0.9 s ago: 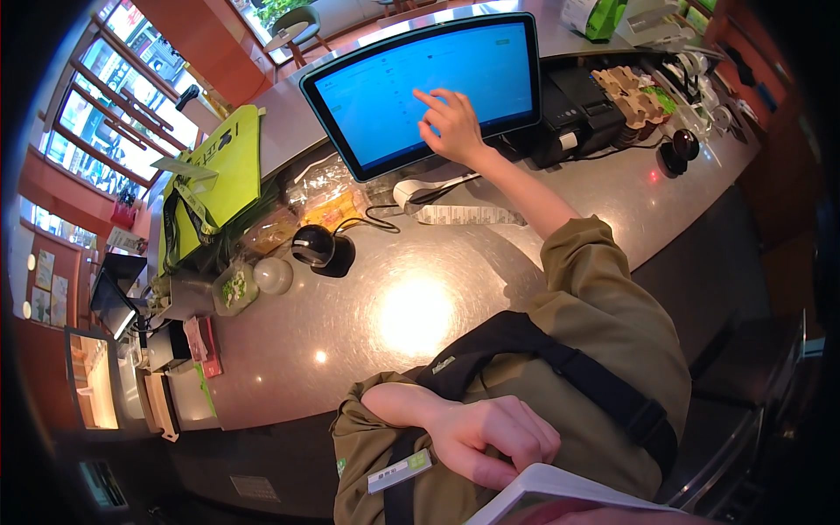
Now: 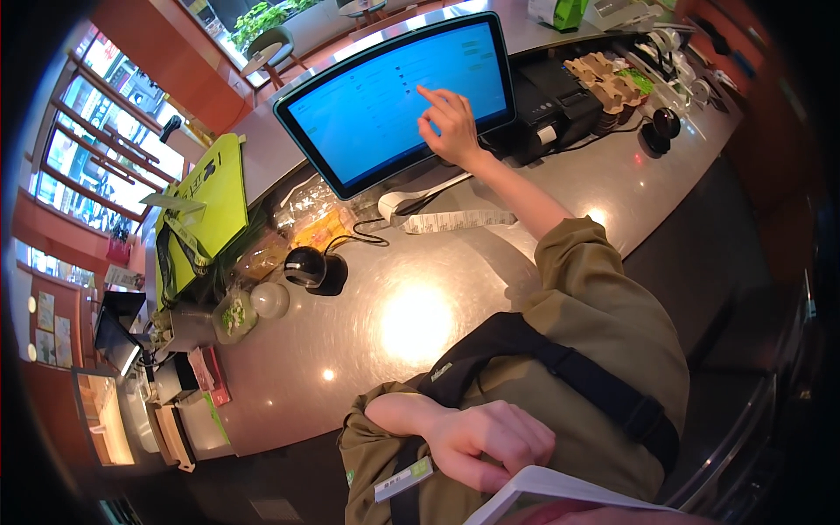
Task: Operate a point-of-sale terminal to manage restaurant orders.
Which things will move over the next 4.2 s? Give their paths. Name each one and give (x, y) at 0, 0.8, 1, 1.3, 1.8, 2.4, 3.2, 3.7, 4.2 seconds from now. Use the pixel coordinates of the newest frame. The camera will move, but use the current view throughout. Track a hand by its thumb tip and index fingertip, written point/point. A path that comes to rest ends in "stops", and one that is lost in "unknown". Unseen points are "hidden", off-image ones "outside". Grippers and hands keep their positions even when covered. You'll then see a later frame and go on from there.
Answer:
left hand: (499, 488)/(518, 494) (514, 489)/(527, 488) (513, 488)/(526, 487) (504, 485)/(519, 485) (499, 486)/(536, 485) (501, 495)/(524, 488) (519, 478)/(540, 484) (512, 488)/(531, 486) (510, 484)/(530, 484)
right hand: (423, 122)/(430, 123) (454, 113)/(459, 115) (426, 137)/(432, 136) (396, 129)/(404, 126) (406, 138)/(413, 137) (394, 121)/(401, 121) (402, 147)/(408, 146) (455, 126)/(459, 124) (492, 37)/(489, 24)

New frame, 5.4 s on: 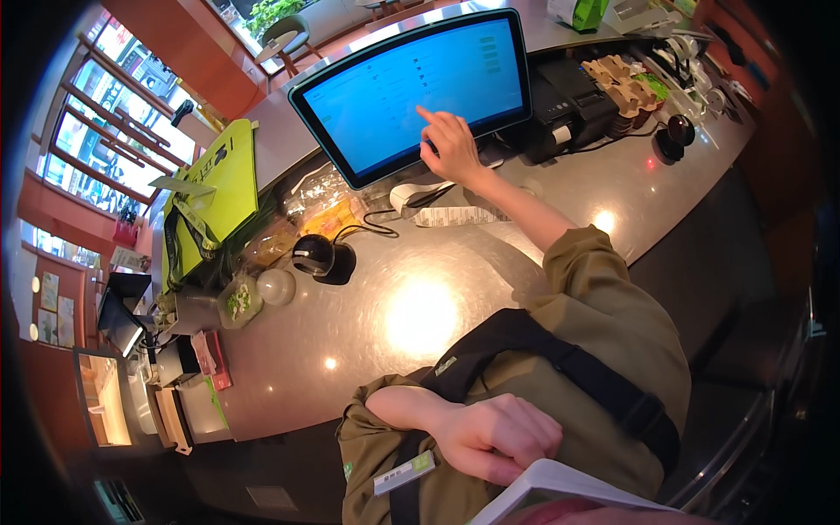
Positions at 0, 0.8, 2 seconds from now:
right hand: (425, 145)/(428, 140) (416, 156)/(417, 145) (410, 158)/(416, 153)

